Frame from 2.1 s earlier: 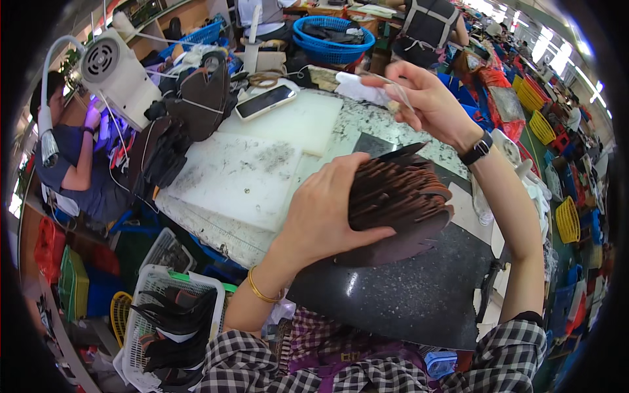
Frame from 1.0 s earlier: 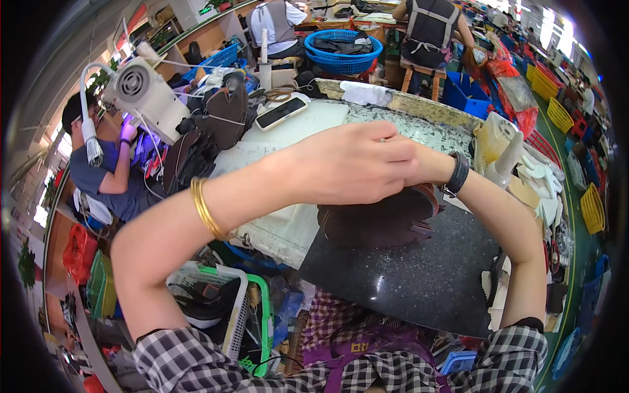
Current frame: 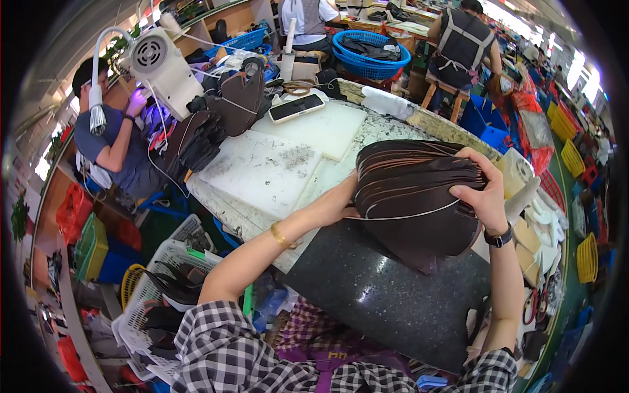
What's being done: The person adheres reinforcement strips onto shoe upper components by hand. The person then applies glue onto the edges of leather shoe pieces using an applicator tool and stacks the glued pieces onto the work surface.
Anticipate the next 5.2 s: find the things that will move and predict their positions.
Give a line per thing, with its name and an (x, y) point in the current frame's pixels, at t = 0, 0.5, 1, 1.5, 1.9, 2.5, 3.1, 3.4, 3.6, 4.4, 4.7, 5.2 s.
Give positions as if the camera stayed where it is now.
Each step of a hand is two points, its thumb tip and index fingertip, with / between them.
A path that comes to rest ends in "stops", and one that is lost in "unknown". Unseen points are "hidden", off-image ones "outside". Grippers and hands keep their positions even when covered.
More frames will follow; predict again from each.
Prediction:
stack of dark brown shoe uppers: (417, 199) (394, 150) (292, 105) stops
white elastic band: (408, 216) (370, 117) (297, 97) stops
stack of maroon leather pieces: (194, 143) (194, 143) (197, 144) (204, 140) (191, 143) (393, 259) (411, 320) (425, 266) (443, 222) (418, 265) (438, 269) (438, 269)
white elastic band: (183, 138) (183, 138) (186, 137) (194, 134) (186, 135) (401, 249) (382, 278) (323, 274) hidden hidden hidden hidden
white cone-shaped glue pot cap: (521, 199) (521, 199) (521, 199) (521, 199) (521, 199) (521, 199) (521, 199) (521, 199) (521, 199) (509, 209) (509, 201) (549, 168)
left hand: (363, 209)/(372, 170) (335, 158)/(332, 129) (167, 148)/(162, 161) (174, 147)/(182, 152) (161, 160)/(164, 152) (322, 199)/(326, 171) (349, 335)/(355, 327) (298, 275)/(303, 272) (248, 190)/(254, 178) (384, 251)/(385, 229) (417, 263)/(436, 214) (438, 319)/(477, 266)
right hand: (448, 197)/(452, 164) (440, 118)/(419, 119) (339, 126)/(348, 124) (316, 158)/(314, 163) (309, 181)/(306, 163) (422, 250)/(416, 200) (410, 317)/(391, 259) (461, 267)/(466, 221) (506, 225)/(493, 194) (510, 181)/(518, 164) (507, 176)/(509, 176) (556, 120)/(546, 126)

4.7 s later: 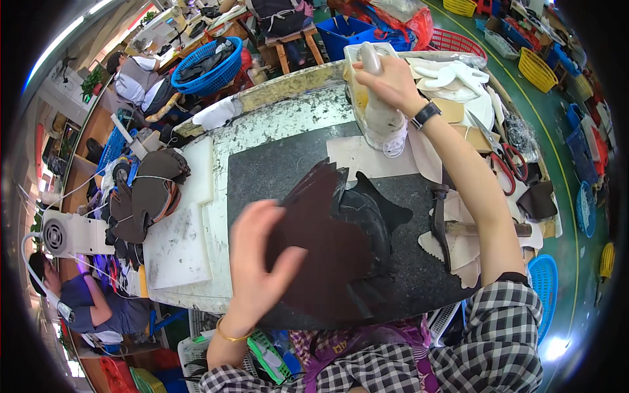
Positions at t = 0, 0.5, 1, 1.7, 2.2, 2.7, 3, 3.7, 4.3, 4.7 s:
stack of maroon leather pieces: (326, 246) (326, 246) (326, 246) (326, 246) (326, 246) (316, 263) (314, 266) (322, 244) (315, 244) (315, 244)
white cone-shaped glue pot cap: (379, 100) (367, 38) (376, 53) (374, 30) (370, 37) stops
black glue brush: hidden (371, 78) (360, 94) (352, 67) (391, 97) (389, 99) (389, 99) (389, 99) (390, 97) (397, 108)
dark gray leather heel strip: hidden hidden hidden hidden hidden (345, 225) (360, 240) (273, 299) hidden hidden
left hand: (300, 255)/(272, 205) (373, 285)/(373, 208) (355, 74)/(353, 71) (340, 82)/(333, 78) (344, 247)/(376, 226) (307, 253)/(316, 243) (326, 245)/(335, 231) (227, 295)/(241, 285) (370, 282)/(382, 199) (322, 263)/(300, 208)
right hand: (360, 78)/(366, 74) outside (381, 2)/(375, 17) (382, 0)/outside (404, 71)/(419, 56) (373, 225)/(366, 215) (371, 213)/(368, 201) (368, 230)/(368, 192) (391, 97)/(398, 93) (398, 111)/(403, 99)

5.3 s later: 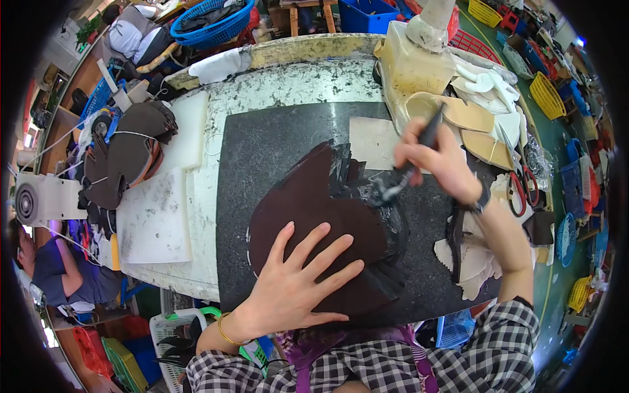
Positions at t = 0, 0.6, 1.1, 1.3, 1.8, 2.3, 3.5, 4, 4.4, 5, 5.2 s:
black glue brush: (411, 159) (424, 263) (443, 240) (382, 246) (377, 133) (413, 235) (470, 212) (436, 266) (423, 219) (359, 97) (365, 193)
maroon leather shoe upper: (316, 228) (316, 228) (316, 228) (316, 228) (316, 228) (316, 222) (314, 68) stops
right hand: (402, 149)/(413, 150) (419, 266)/(424, 253) (433, 232)/(460, 208) (361, 255)/(382, 227) (366, 128)/(377, 122) (416, 223)/(403, 212) (457, 222)/(457, 215) (409, 275)/(424, 255) (412, 250)/(421, 231) (349, 99)/(355, 100) (353, 207)/(375, 191)

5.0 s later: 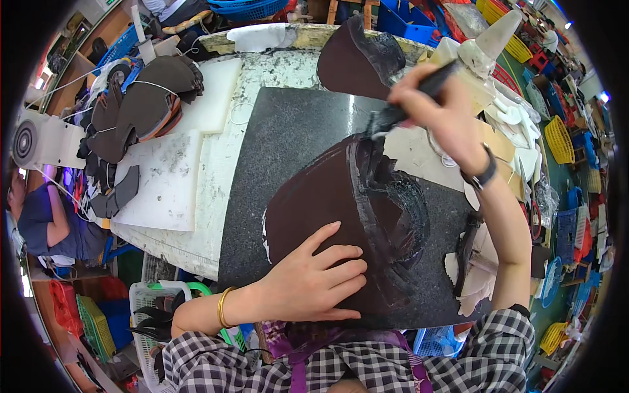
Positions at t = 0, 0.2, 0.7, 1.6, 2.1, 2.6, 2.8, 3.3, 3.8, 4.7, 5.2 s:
black glue brush: (413, 100) (407, 193) (374, 125) (432, 191) (455, 148) stops
dark gray leather heel strip: (117, 194) (117, 194) (117, 194) (117, 194) (117, 194) (117, 194) (117, 194) (114, 198) (120, 195) (148, 203) (148, 203)
maroon leather shoe upper: (338, 222) (338, 222) (338, 222) (338, 219) (228, 71) (346, 62) stops
white reinforcement strip: hidden hidden hidden hidden hidden hidden hidden (482, 91) (505, 109) (481, 178) (277, 276)
tan backing paper: hidden hidden hidden hidden hidden hidden hidden hidden (504, 106) (481, 178) (272, 274)
bunch of white cutout pieces: (510, 114) (510, 114) (510, 114) (510, 114) (510, 114) (528, 121) (531, 117) (542, 115) (527, 132) stops
left hand: (355, 315)/(358, 280) (355, 312)/(357, 279) (357, 312)/(360, 281) (346, 302)/(356, 278) (179, 112)/(180, 81) (324, 92)/(335, 69) (205, 99)/(208, 84) (146, 195)/(137, 182) (132, 183)/(130, 180) (447, 160)/(449, 199) (234, 288)/(257, 297)
right hand: (405, 100)/(407, 102) (391, 205)/(415, 193) (360, 123)/(390, 120) (433, 198)/(420, 190) (465, 173)/(464, 150) (506, 137)/(506, 135) (498, 124)/(504, 125) (487, 105)/(490, 105) (508, 113)/(508, 117) (505, 183)/(498, 157) (320, 256)/(252, 253)

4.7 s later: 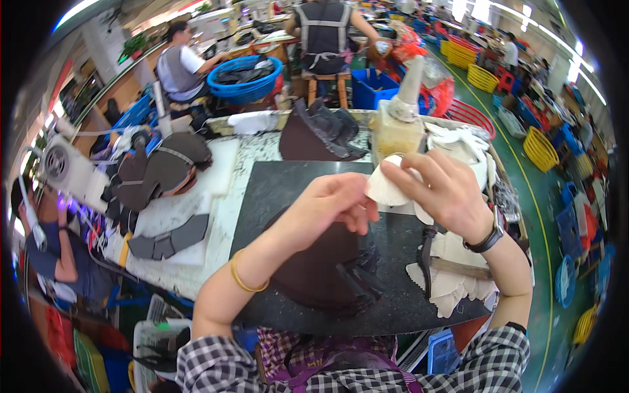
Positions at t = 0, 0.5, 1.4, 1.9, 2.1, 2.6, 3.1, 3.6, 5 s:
dark gray leather heel strip: (169, 241) (169, 241) (169, 241) (169, 241) (169, 241) (169, 241) (169, 241) (169, 241) (155, 248)
white reinforcement strip: (389, 183) (251, 242) (199, 241) (162, 262) (171, 249) (176, 238) (160, 242) (166, 246) (140, 246)
tan backing paper: (389, 183) (261, 236) (191, 238) (169, 264) (154, 268) hidden hidden hidden hidden
left hand: (358, 176)/(373, 203) (240, 239)/(251, 250) (192, 299)/(186, 290) (173, 254)/(172, 248) (142, 260)/(148, 256) (196, 328)/(209, 317) (160, 243)/(161, 251) (166, 249)/(162, 249) (132, 256)/(134, 243)
right hand: (417, 183)/(394, 165) (289, 237)/(251, 220) (208, 223)/(215, 227) (178, 253)/(172, 249) (187, 233)/(193, 240) (196, 206)/(191, 211) (202, 238)/(184, 235) (207, 243)/(192, 240) (247, 246)/(244, 241)

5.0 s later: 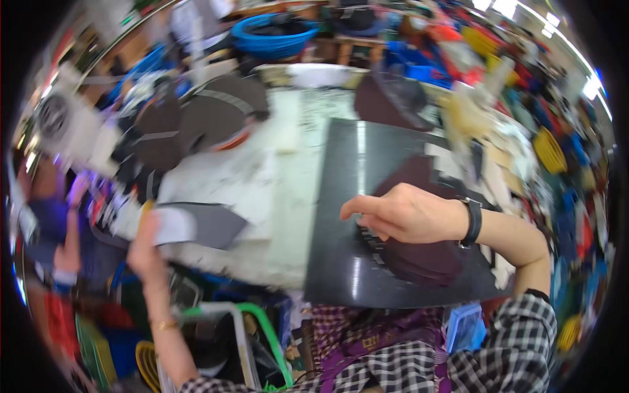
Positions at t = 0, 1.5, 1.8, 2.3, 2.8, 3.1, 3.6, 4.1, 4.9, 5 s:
black glue brush: hidden (493, 213) (494, 235) (472, 252) (457, 176) (459, 135) (472, 218) (484, 212) (468, 167) (469, 175)
dark gray leather heel strip: (192, 225) (186, 183) stops
maroon leather shoe upper: (418, 236) (418, 236) (418, 236) (418, 236) (418, 236) (418, 236) (418, 236) (411, 182) (403, 108) (403, 108)
white reinforcement strip: (173, 225) (182, 192) stops
left hand: (154, 237)/(157, 219) (409, 294)/(425, 255) (406, 290)/(424, 253) (416, 283)/(421, 251) (418, 289)/(421, 256) (421, 292)/(423, 260) (418, 287)/(420, 256) (365, 187)/(367, 175) (420, 282)/(431, 257) (418, 285)/(429, 259)
right hand: (366, 221)/(355, 214) (489, 214)/(490, 208) (494, 242)/(500, 227) (469, 272)/(477, 252) (456, 186)/(450, 177) (458, 130)/(456, 135) (477, 215)/(472, 203) (487, 214)/(474, 203) (468, 160)/(465, 168) (470, 167)/(467, 176)

